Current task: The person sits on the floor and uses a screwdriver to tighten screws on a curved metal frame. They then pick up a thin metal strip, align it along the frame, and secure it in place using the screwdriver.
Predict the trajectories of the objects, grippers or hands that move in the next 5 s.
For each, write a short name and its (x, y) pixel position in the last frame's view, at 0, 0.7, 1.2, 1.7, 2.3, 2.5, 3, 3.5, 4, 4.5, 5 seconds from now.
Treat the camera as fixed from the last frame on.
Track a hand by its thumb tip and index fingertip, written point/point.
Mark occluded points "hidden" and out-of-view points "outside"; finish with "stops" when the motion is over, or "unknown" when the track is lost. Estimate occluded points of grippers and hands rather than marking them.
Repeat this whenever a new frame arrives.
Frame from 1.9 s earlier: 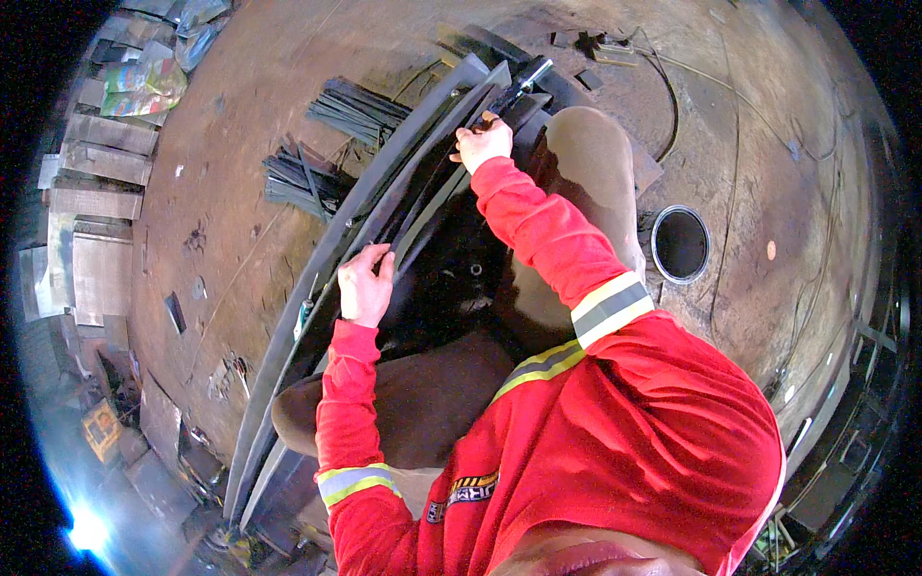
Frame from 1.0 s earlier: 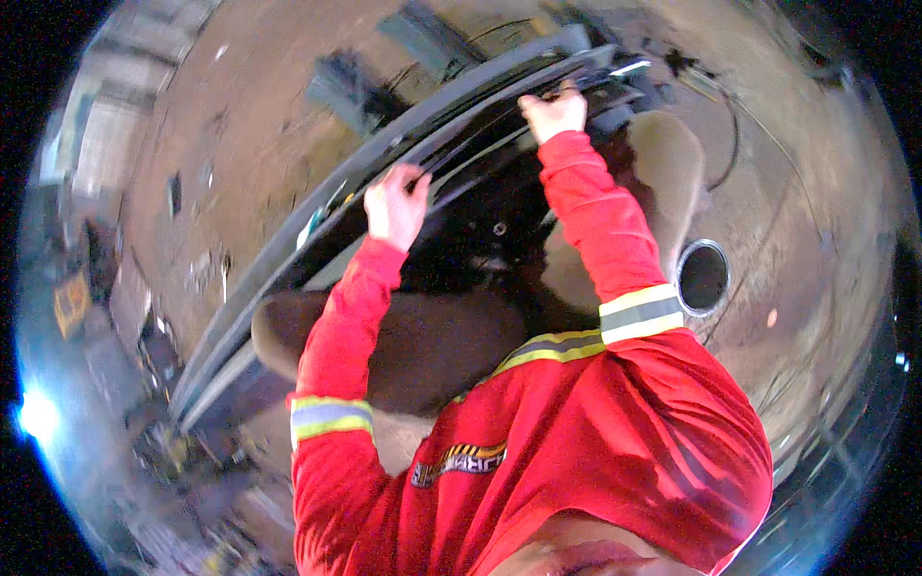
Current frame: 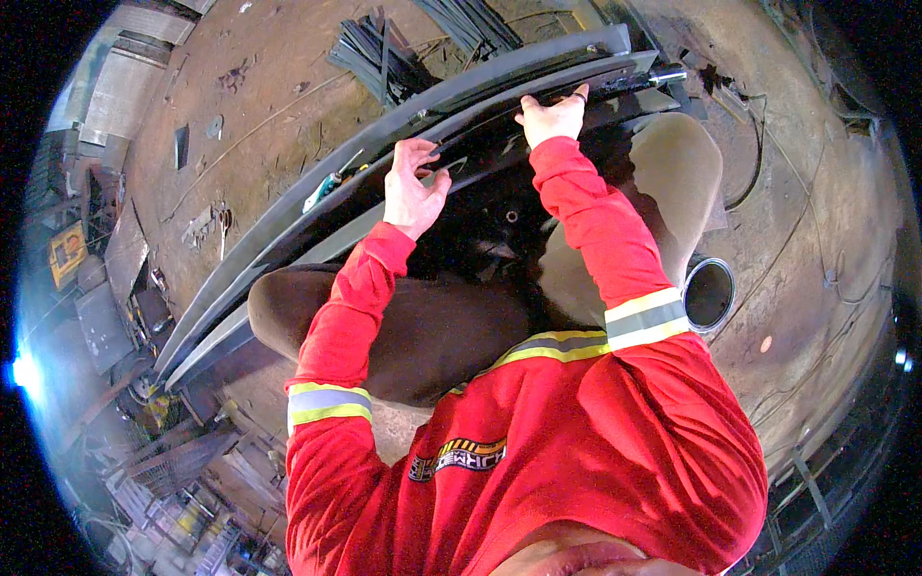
long thin dark strip: (490, 124) (488, 112) (491, 112) (485, 111) (478, 116) (478, 117) (475, 117) (477, 118) (476, 118) (455, 126) (434, 143)
left hand: (441, 171)/(427, 145) (418, 141)/(429, 123) (432, 147)/(425, 133) (430, 148)/(428, 127) (436, 148)/(425, 133) (437, 147)/(423, 133) (426, 151)/(430, 132) (424, 153)/(424, 133) (441, 157)/(429, 134) (442, 155)/(434, 132) (359, 148)/(345, 139)
right hand: (526, 100)/(586, 83) (529, 102)/(575, 82) (525, 110)/(548, 89) (513, 106)/(537, 92) (512, 109)/(537, 103) (515, 107)/(535, 103) (515, 107)/(535, 103) (511, 109)/(537, 104) (506, 109)/(523, 106) (492, 137)/(483, 128) (497, 137)/(488, 132)

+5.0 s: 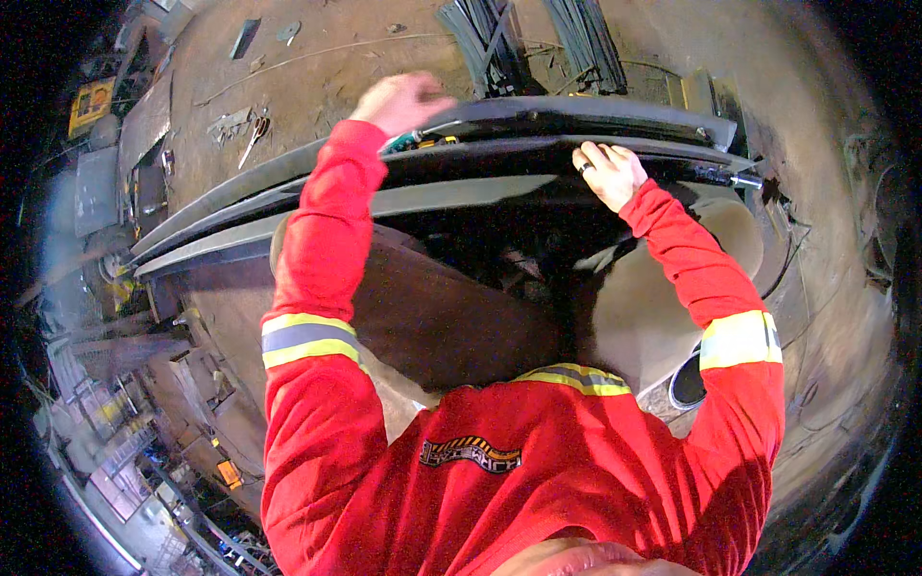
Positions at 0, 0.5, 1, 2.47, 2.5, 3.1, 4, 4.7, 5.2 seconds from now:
teal-handled screwdriver: (406, 140) (407, 139) (412, 115) (476, 162) (477, 161) (501, 167) (474, 161) stops
left hand: (450, 117)/(436, 101) (401, 141)/(399, 114) (396, 129)/(404, 110) (461, 172)/(472, 149) (462, 171)/(474, 148) (487, 172)/(501, 153) (461, 173)/(470, 148) stops
right hand: (585, 167)/(580, 159) (580, 164)/(577, 155) (578, 162)/(573, 153) (570, 164)/(566, 153) (569, 162)/(567, 153) (559, 162)/(563, 154) (569, 160)/(576, 157) (568, 165)/(558, 155) (559, 164)/(561, 158)

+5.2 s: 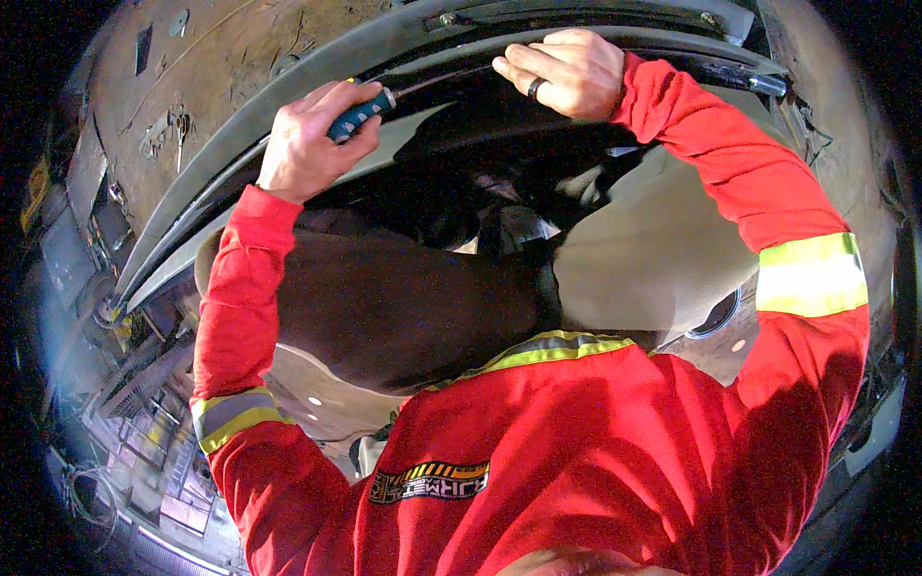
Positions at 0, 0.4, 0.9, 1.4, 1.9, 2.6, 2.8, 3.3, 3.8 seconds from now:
teal-handled screwdriver: (377, 104) (377, 102) (375, 100) (363, 96) (364, 87) (365, 100) (368, 101) (374, 94) (370, 91)
long thin dark strip: (461, 62) (462, 59) (464, 59) (456, 53) (457, 44) (463, 54) (463, 54) (495, 34) (511, 38)
left hand: (371, 120)/(376, 86) (371, 119)/(376, 86) (367, 113)/(368, 85) (359, 109)/(361, 82) (358, 102)/(362, 75) (365, 111)/(362, 86) (368, 112)/(366, 86) (372, 107)/(364, 82) (368, 101)/(362, 79)
right hand: (511, 75)/(513, 68) (516, 78)/(502, 64) (504, 82)/(518, 75) (492, 74)/(499, 64) (479, 56)/(478, 45) (505, 80)/(513, 74) (506, 84)/(512, 76) (500, 70)/(493, 61) (506, 71)/(496, 58)

